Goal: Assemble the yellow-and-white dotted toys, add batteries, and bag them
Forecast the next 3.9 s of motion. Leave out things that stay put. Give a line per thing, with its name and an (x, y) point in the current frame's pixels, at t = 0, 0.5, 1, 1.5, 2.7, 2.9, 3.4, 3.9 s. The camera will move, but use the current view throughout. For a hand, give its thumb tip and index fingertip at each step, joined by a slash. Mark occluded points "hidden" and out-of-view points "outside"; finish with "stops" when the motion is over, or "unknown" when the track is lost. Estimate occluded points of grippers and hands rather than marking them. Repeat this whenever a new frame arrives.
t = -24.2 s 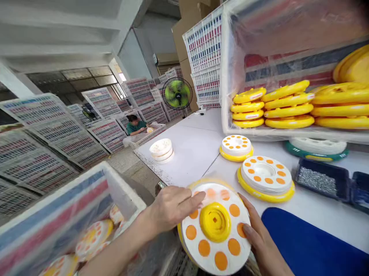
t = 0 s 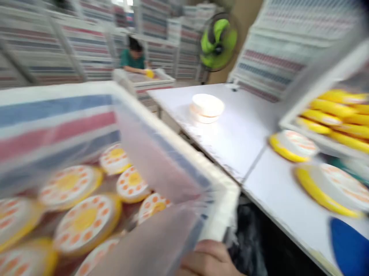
yellow-and-white dotted toy: (334, 189) (334, 189) (334, 189) (349, 185) outside outside outside outside

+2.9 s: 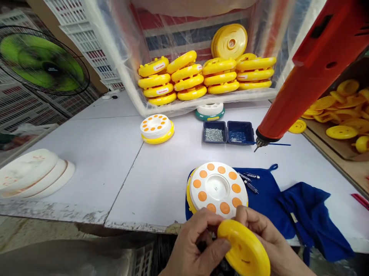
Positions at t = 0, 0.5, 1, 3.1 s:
yellow-and-white dotted toy: (217, 191) (222, 197) (218, 200) (211, 195)
small yellow round cap: (244, 248) (218, 185) (220, 187) (214, 188)
left hand: (234, 245)/(232, 232) (215, 177)/(216, 181) (211, 176)/(210, 174) (177, 199)/(180, 190)
right hand: (244, 233)/(239, 239) (260, 210)/(253, 211) (225, 192)/(214, 176) (227, 195)/(211, 183)

